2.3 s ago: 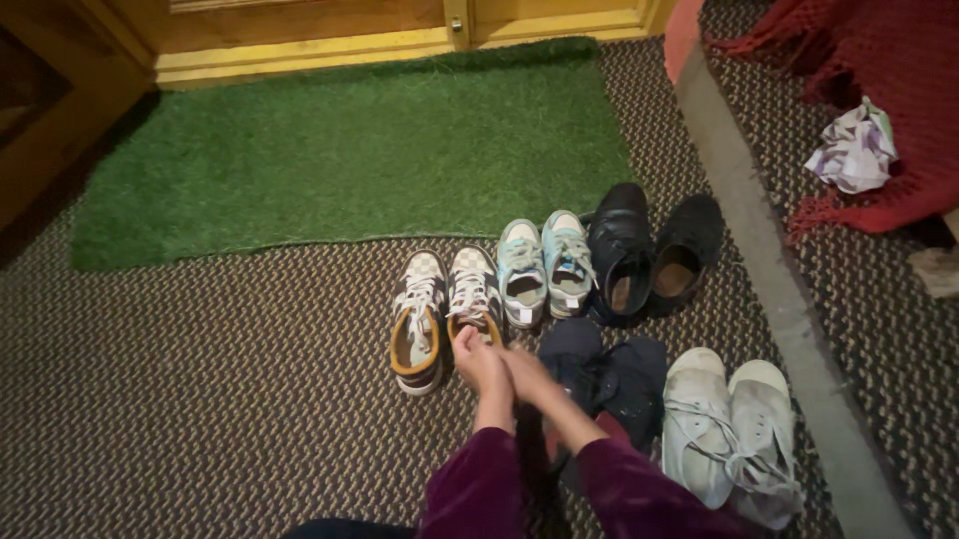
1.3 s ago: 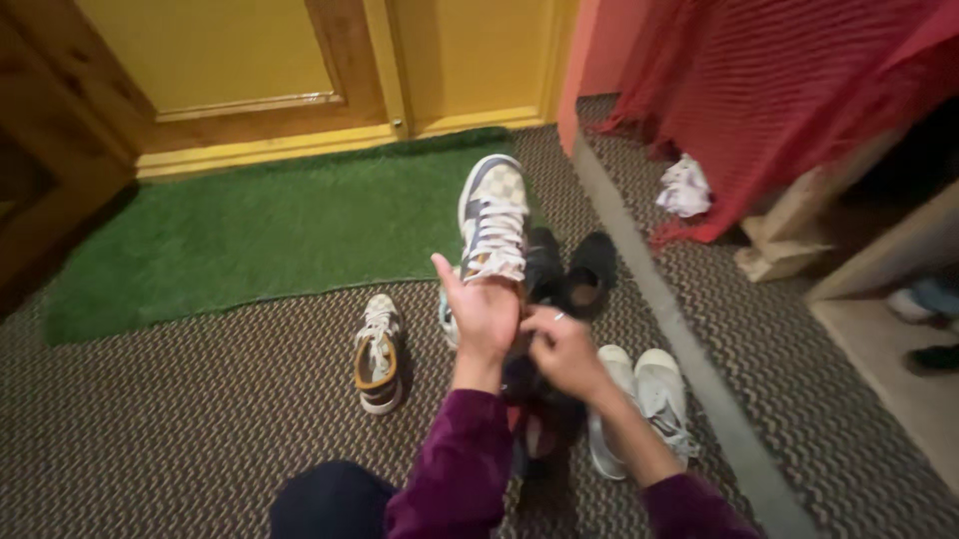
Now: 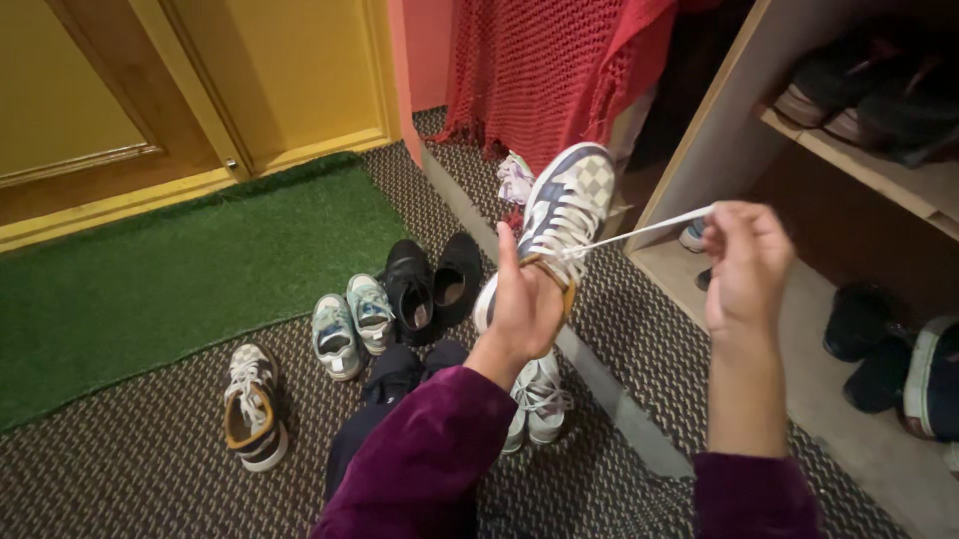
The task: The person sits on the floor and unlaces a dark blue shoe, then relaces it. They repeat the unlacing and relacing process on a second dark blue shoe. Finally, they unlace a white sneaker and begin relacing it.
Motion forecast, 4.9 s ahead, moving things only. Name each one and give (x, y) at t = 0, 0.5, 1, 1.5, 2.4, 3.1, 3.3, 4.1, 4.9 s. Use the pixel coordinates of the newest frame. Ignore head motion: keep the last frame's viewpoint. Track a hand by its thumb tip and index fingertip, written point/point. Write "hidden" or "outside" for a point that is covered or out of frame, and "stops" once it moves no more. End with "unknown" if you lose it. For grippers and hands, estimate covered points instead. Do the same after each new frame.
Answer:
checkered white and navy sneaker: (554, 237) (588, 239) (579, 248) (607, 255) (598, 244) (575, 233) (606, 234) (627, 234) (630, 240)
left hand: (501, 223)/(578, 212) (546, 223)/(623, 233) (533, 221)/(616, 222) (581, 245)/(629, 232) (589, 248)/(611, 254) (499, 214)/(585, 198) (495, 219)/(616, 211) (581, 240)/(632, 238) (594, 252)/(603, 281)
right hand: (720, 210)/(720, 214) (599, 268)/(607, 245) (718, 219)/(716, 217) (684, 230)/(712, 199) (610, 267)/(602, 272) (826, 235)/(791, 286) (727, 251)/(713, 268) (630, 275)/(622, 289) (613, 275)/(604, 292)

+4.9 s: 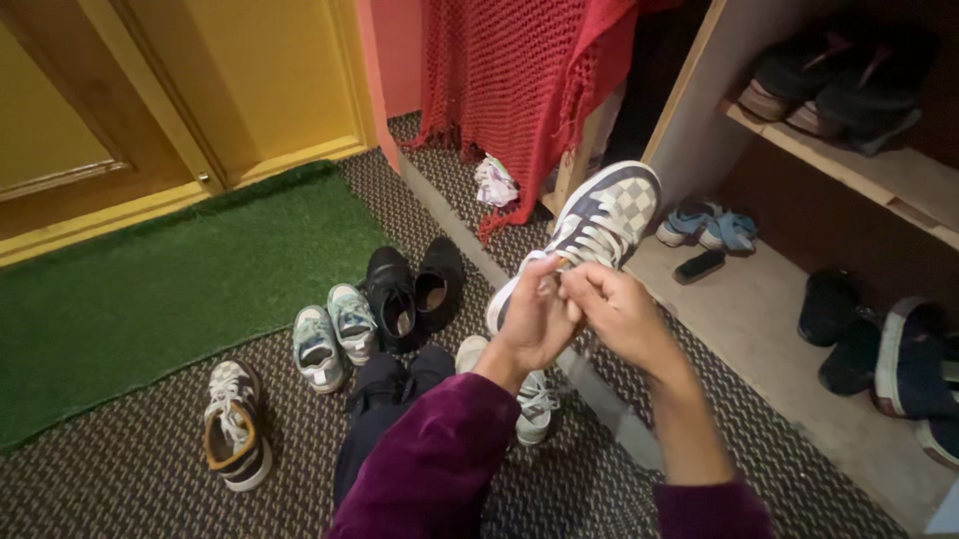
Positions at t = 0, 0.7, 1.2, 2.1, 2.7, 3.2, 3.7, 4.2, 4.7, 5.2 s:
checkered white and navy sneaker: (584, 243) (563, 232) (567, 247) (554, 230) (542, 224) (526, 214) (556, 221) (564, 224) (524, 245) (539, 247)
left hand: (551, 257)/(563, 284) (547, 250)/(590, 235) (533, 246)/(601, 261) (519, 238)/(554, 216) (509, 229)/(542, 208) (484, 224)/(522, 199) (543, 247)/(575, 243) (549, 238)/(592, 252) (478, 232)/(539, 216) (503, 233)/(558, 223)
right hand: (571, 278)/(564, 296) (631, 258)/(598, 284) (568, 271)/(572, 267) (618, 261)/(603, 265) (577, 299)/(570, 276) (753, 276)/(715, 267) (564, 278)/(567, 266) (559, 293)/(566, 299) (548, 302)/(547, 294) (567, 302)/(562, 319)

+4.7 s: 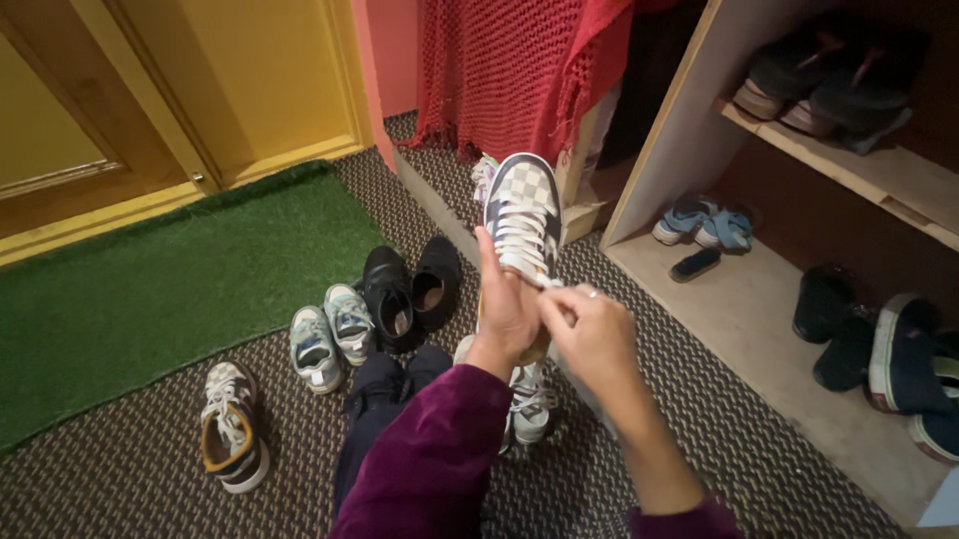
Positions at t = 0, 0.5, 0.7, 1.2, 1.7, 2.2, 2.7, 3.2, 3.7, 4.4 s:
checkered white and navy sneaker: (520, 243) (535, 245) (542, 249) (548, 244) (555, 240) (572, 243) (556, 251) (580, 264) (556, 250) (538, 242)
left hand: (474, 229)/(535, 214) (500, 231)/(554, 221) (486, 227)/(556, 208) (478, 226)/(559, 207) (485, 228)/(568, 211) (533, 247)/(585, 237) (506, 238)/(573, 230) (541, 250)/(606, 247) (497, 232)/(587, 227) (479, 233)/(547, 216)
right hand: (545, 300)/(544, 292) (564, 301)/(558, 317) (627, 255)/(599, 228) (574, 303)/(576, 304) (574, 285)/(574, 271) (589, 270)/(590, 275) (570, 287)/(572, 282) (616, 243)/(609, 242) (572, 297)/(571, 280) (721, 248)/(717, 248)

